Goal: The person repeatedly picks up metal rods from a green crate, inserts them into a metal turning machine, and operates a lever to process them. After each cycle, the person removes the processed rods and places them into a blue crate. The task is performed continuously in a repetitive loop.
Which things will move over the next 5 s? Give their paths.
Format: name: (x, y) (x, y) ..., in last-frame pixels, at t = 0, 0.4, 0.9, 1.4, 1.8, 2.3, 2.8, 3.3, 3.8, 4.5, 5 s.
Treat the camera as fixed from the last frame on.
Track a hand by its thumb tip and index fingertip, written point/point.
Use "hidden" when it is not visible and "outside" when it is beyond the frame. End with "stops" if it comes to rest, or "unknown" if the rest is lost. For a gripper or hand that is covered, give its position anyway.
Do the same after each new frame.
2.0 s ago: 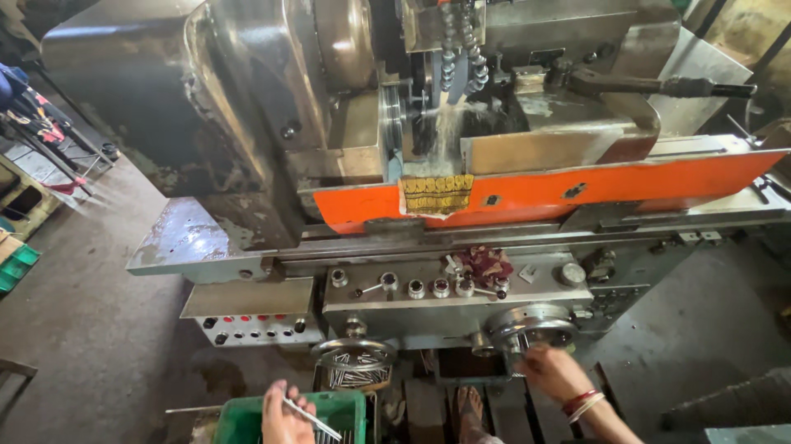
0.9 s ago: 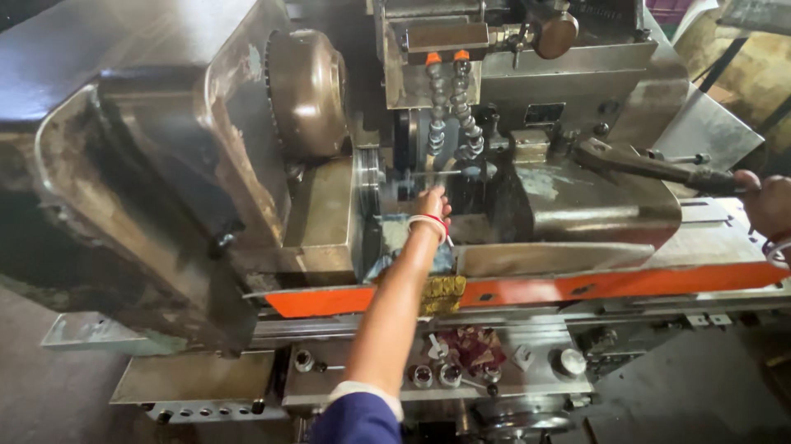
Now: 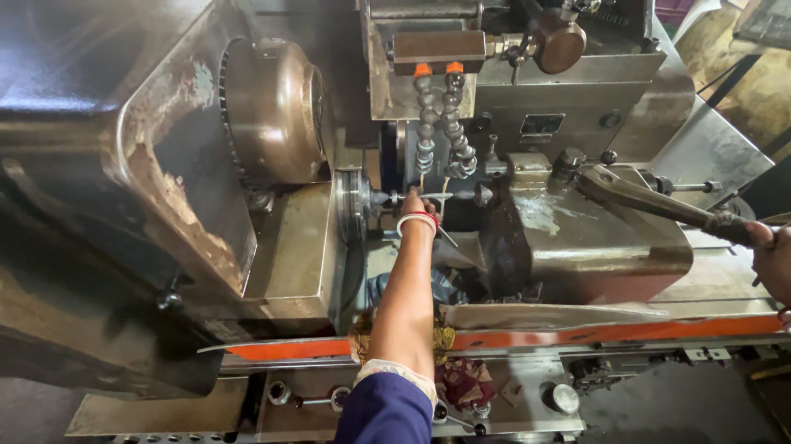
thin steel rod: (446, 234) (442, 233) (442, 225) (436, 213) (445, 209) (429, 194) (413, 179) (416, 175) stops
thin steel rod: (439, 196) (432, 193) (430, 185) (422, 176) (416, 179) (407, 183) (399, 187) (402, 184) (415, 192) outside outside
long metal lever with black grip: (674, 207) (665, 202) (649, 182) (628, 173) (628, 176) (622, 162) (620, 165) (628, 167) (596, 166) hidden hidden
small control lever with black knob: (319, 401) (319, 401) (319, 401) (319, 401) (319, 401) (319, 401) (319, 401) (319, 401) (319, 401) (332, 378) (328, 386)
left hand: (411, 176)/(423, 194) (405, 172)/(419, 181) (401, 166)/(416, 169) (391, 161)/(399, 171) (394, 171)/(409, 174) (400, 177)/(410, 179) (384, 170)/(384, 170) (384, 168)/(386, 169) (402, 171)/(401, 164) (158, 439)/(153, 440) outside
right hand: (730, 216)/(739, 251) (724, 205)/(736, 240) (704, 199)/(712, 230) (684, 189)/(691, 216) (680, 189)/(686, 215) (676, 180)/(682, 205) (672, 181)/(677, 205) (685, 180)/(692, 198) (603, 307)/(612, 272) (299, 422)/(289, 389) outside

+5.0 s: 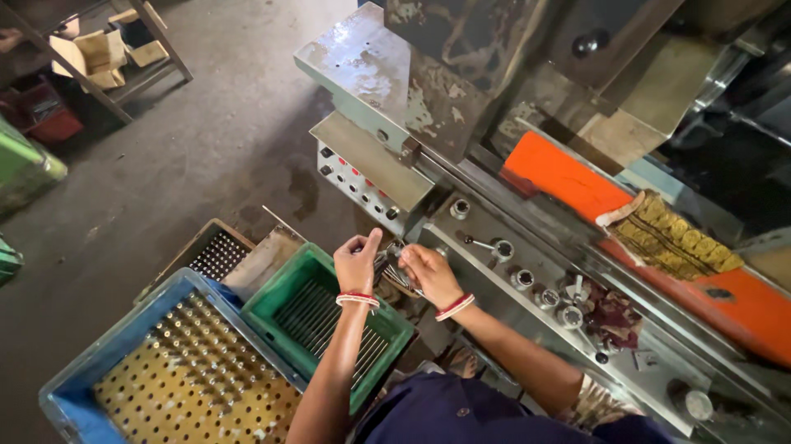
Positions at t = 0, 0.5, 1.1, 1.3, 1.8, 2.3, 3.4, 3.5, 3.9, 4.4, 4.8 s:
thin steel rod: (374, 253) (368, 280) (306, 298) (290, 330) hidden hidden hidden hidden hidden hidden hidden
thin steel rod: hidden hidden hidden hidden hidden hidden (299, 388) (313, 386) (300, 372) (325, 400) (330, 425)
left hand: (376, 231)/(373, 252) (366, 258)/(356, 272) (305, 270)/(313, 291) (254, 296)/(269, 312) (191, 431)/(207, 437) (253, 387)/(251, 396) (254, 356)/(267, 365) (279, 353)/(291, 358) (313, 357)/(315, 357) (337, 378)/(333, 401) (344, 392)/(340, 416)
right hand: (404, 254)/(402, 268) (390, 268)/(391, 287) (349, 297)/(350, 299) (309, 333)/(308, 325) (287, 295)/(286, 296) (283, 314)/(275, 311) (315, 411)/(325, 406) (326, 412)/(337, 407) (351, 430)/(364, 413) (365, 440)/(364, 430) outside

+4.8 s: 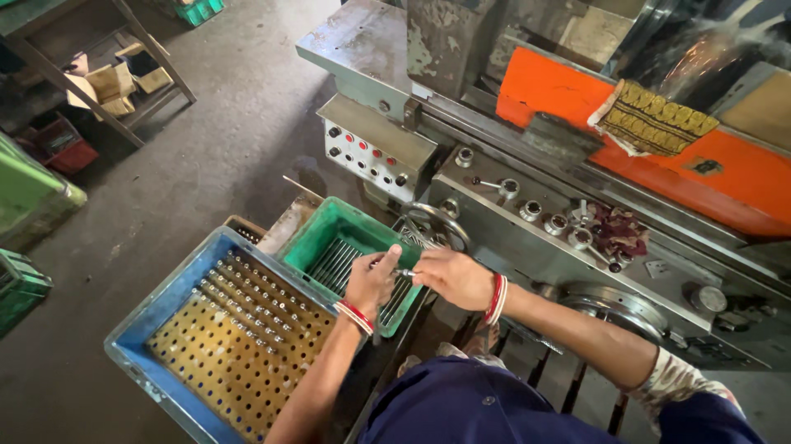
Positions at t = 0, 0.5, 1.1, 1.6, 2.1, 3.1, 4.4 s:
thin steel rod: (391, 269) (420, 245) hidden hidden (357, 253) hidden (734, 51)
left hand: (397, 247)/(396, 269) (421, 223)/(418, 246) (374, 224)/(377, 230) (376, 223)/(378, 227) (361, 207)/(361, 209) outside outside
right hand: (417, 284)/(424, 281) (444, 269)/(462, 288) (564, 337)/(571, 365) (532, 320)/(534, 339) (560, 324)/(567, 327) outside outside

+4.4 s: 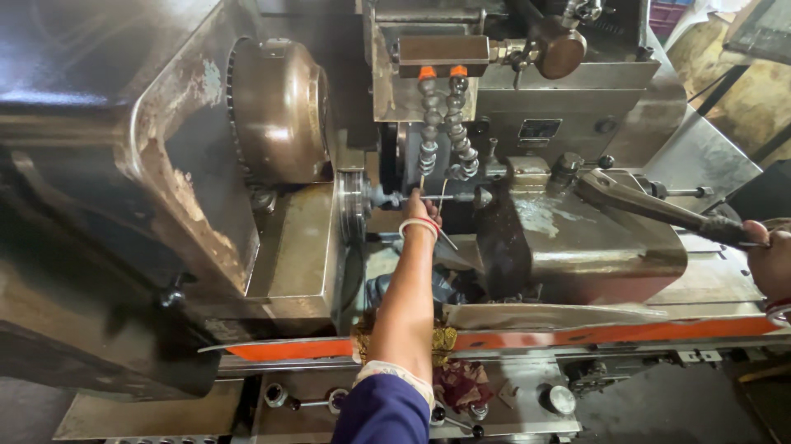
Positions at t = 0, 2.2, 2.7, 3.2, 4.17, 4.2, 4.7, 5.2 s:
thin steel rod: (442, 197) (405, 212) (407, 207) (411, 207) (232, 370) (201, 398) outside outside
thin steel rod: (446, 238) (416, 207) (419, 197) (423, 196) (415, 210) (415, 210) (415, 210) hidden
small control lever with black knob: (316, 402) (316, 402) (316, 402) (316, 402) (334, 405) (326, 402) (318, 409) (318, 409)
left hand: (417, 179)/(424, 197) (387, 189)/(394, 191) (386, 187)/(394, 187) (387, 188)/(396, 186) (246, 368)/(238, 365) (216, 394)/(207, 389) outside outside

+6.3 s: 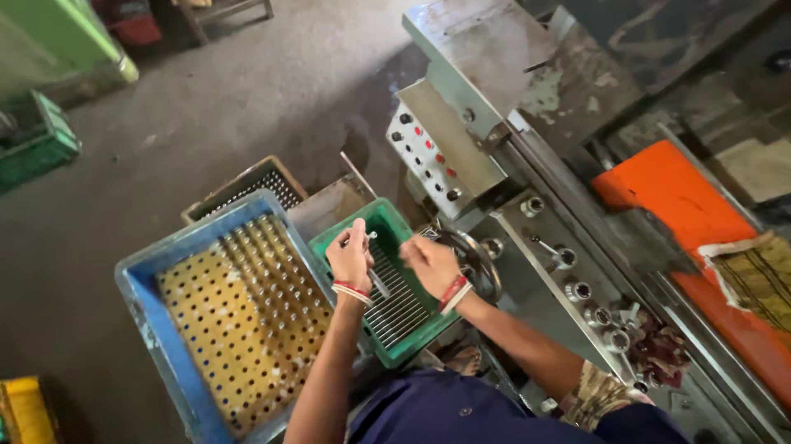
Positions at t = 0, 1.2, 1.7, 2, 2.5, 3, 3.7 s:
thin steel rod: hidden hidden (403, 284) (369, 316) (433, 336) (445, 341) (444, 345)
left hand: (365, 222)/(371, 243) (275, 333)/(269, 345) (277, 323)/(266, 339) (344, 304)/(347, 322) (403, 296)/(411, 304) (471, 337)/(459, 333) (457, 323)/(445, 343)
right hand: (401, 257)/(403, 257) (362, 253)/(356, 249) (392, 289)/(392, 281) (385, 331)/(389, 318) (447, 363)/(460, 364) (486, 377)/(486, 381) (470, 377)/(472, 371)

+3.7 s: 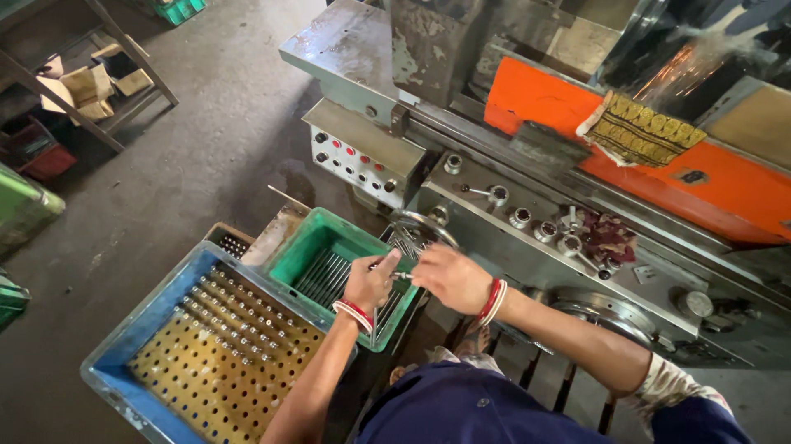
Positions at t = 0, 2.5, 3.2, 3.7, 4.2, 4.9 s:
thin steel rod: (389, 271) hidden (599, 105) (686, 103) (716, 82) (703, 84)
left hand: (396, 251)/(394, 273) (394, 219)/(395, 218) (621, 59)/(628, 63) (724, 21)/(722, 32) (729, 5)/(729, 22) (698, 9)/(698, 31)
right hand: (417, 283)/(417, 278) (598, 328)/(607, 338) outside outside outside outside

